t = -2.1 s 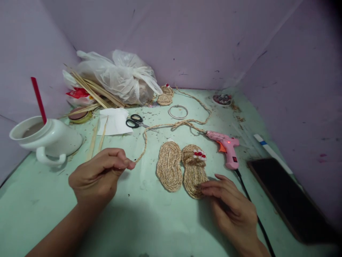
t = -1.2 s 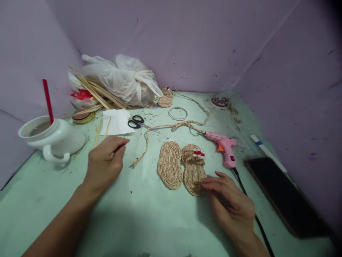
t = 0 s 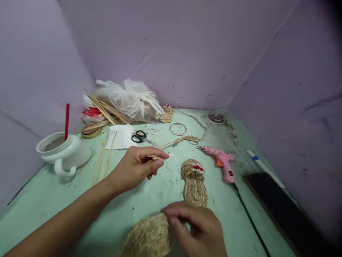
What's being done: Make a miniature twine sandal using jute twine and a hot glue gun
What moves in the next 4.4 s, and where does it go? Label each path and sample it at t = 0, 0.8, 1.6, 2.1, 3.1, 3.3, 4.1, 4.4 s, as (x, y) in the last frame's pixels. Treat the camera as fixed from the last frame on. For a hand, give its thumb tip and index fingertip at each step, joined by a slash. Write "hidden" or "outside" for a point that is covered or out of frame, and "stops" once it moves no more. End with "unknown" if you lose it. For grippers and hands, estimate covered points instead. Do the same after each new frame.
plain woven twine sole: (148, 239) (149, 202) stops
long braided jute twine: (182, 140) (181, 144) (182, 148) stops
left hand: (164, 160)/(169, 160) (170, 153)/(171, 152) (165, 159)/(175, 158) (164, 161)/(167, 167) (174, 163)/(178, 161) (176, 164)/(178, 162) (168, 159)/(166, 165) (168, 162)/(169, 167)
right hand: (172, 211)/(162, 211) (169, 156)/(163, 161) (170, 156)/(171, 165) (169, 164)/(166, 169) (173, 162)/(170, 169) (173, 162)/(170, 171) (227, 171)/(231, 176) (224, 168)/(223, 170)

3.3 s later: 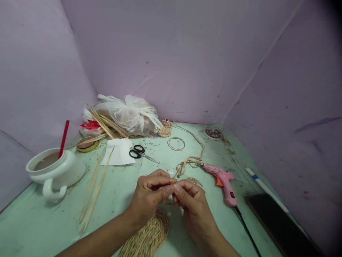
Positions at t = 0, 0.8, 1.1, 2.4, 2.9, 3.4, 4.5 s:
plain woven twine sole: (145, 236) (145, 236) (145, 236) (146, 243) outside (161, 222) (157, 224)
long braided jute twine: (182, 166) (183, 164) (182, 166) (175, 160) stops
pink hot glue gun: (222, 178) (221, 177) (222, 176) (232, 175) (235, 178) (219, 194) (213, 221)
left hand: (177, 188)/(179, 186) (168, 182)/(165, 187) (168, 184)/(169, 190) outside/(145, 227) outside/(142, 246) (157, 222)/(156, 221) (149, 231)/(156, 228)
right hand: (173, 185)/(170, 194) (228, 193)/(233, 198) (225, 190)/(225, 191) (220, 192)/(225, 188) (223, 195)/(226, 191) (218, 215)/(210, 211) (222, 239)/(208, 239)

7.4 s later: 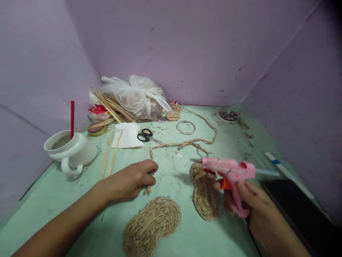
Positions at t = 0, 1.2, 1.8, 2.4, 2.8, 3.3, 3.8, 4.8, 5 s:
pink hot glue gun: (231, 173) (234, 156) (234, 156) (234, 156) (234, 156) (234, 156) (234, 156) (234, 156) (231, 158)
left hand: (145, 180)/(151, 190) (176, 170)/(179, 178) (177, 171)/(172, 179) (174, 167)/(175, 180) (179, 175)/(178, 185) (182, 176)/(177, 182) (175, 170)/(186, 169) (175, 163)/(173, 170) (174, 161)/(172, 168)
right hand: (235, 178)/(220, 187) (180, 159)/(185, 182) (182, 174)/(172, 176) (184, 159)/(178, 178) (178, 169)/(184, 179) (184, 178)/(183, 184) (186, 167)/(187, 175) (220, 158)/(217, 155) (234, 170)/(242, 180)

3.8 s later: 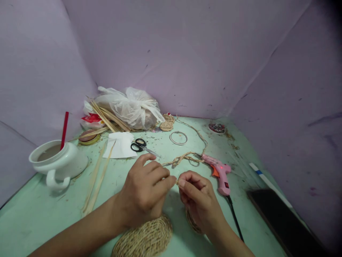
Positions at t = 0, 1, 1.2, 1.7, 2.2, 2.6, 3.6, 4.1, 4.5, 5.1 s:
pink hot glue gun: (220, 170) (220, 170) (219, 170) (237, 164) (211, 174) (217, 172) (226, 165) (209, 178) stops
left hand: (167, 183)/(177, 182) (166, 176)/(165, 183) (166, 173)/(164, 180) (166, 170)/(163, 177) (164, 168)/(163, 175) (163, 167)/(162, 173) (163, 166)/(163, 173) (163, 168)/(164, 174) stops
right hand: (177, 180)/(178, 188) (208, 170)/(205, 167) (222, 181)/(230, 191) (226, 176)/(227, 175) (210, 195)/(207, 184) (214, 188)/(211, 180) (228, 178)/(221, 178) (210, 196)/(206, 181) (209, 197)/(204, 179) (209, 196)/(204, 179)

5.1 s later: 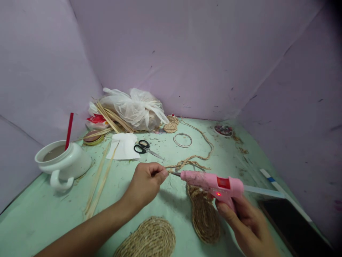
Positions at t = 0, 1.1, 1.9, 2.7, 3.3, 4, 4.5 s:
plain woven twine sole: (146, 239) (146, 239) (146, 239) (146, 239) (146, 239) (153, 247) (155, 249)
long braided jute twine: (184, 163) (188, 163) (189, 163) (187, 162) (180, 169) (185, 166) (195, 163)
pink hot glue gun: (215, 186) (212, 186) (213, 185) (234, 164) stops
left hand: (168, 171)/(167, 180) (170, 171)/(165, 180) (171, 172)/(166, 180) (170, 175)/(169, 187) (173, 191)/(174, 195) (143, 252)/(146, 238) (141, 239)/(144, 241)
right hand: (217, 205)/(211, 185) (219, 203)/(210, 190) (219, 203)/(210, 189) (233, 169)/(236, 167) (165, 190)/(154, 179) (179, 203)/(175, 202) (190, 229)/(176, 218)

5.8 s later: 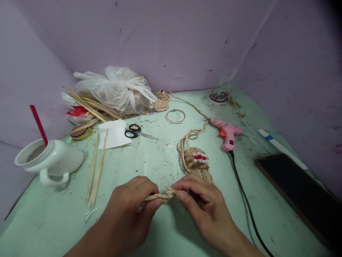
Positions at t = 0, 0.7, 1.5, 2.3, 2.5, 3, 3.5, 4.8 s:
plain woven twine sole: (159, 197) (160, 195) (161, 194) (161, 195) (161, 195) (163, 195) (163, 195) (143, 203)
left hand: (160, 199)/(157, 206) (161, 196)/(157, 202) (159, 195)/(163, 193) (157, 195)/(158, 186) (163, 199)/(166, 194) (161, 193)/(161, 201) (162, 194)/(161, 198) (94, 180)/(93, 189)
right hand: (178, 193)/(171, 194) (181, 193)/(168, 190) (184, 196)/(167, 192) (184, 194)/(170, 196) (185, 196)/(169, 196) (180, 191)/(171, 196) (182, 193)/(169, 195) (179, 198)/(170, 194)

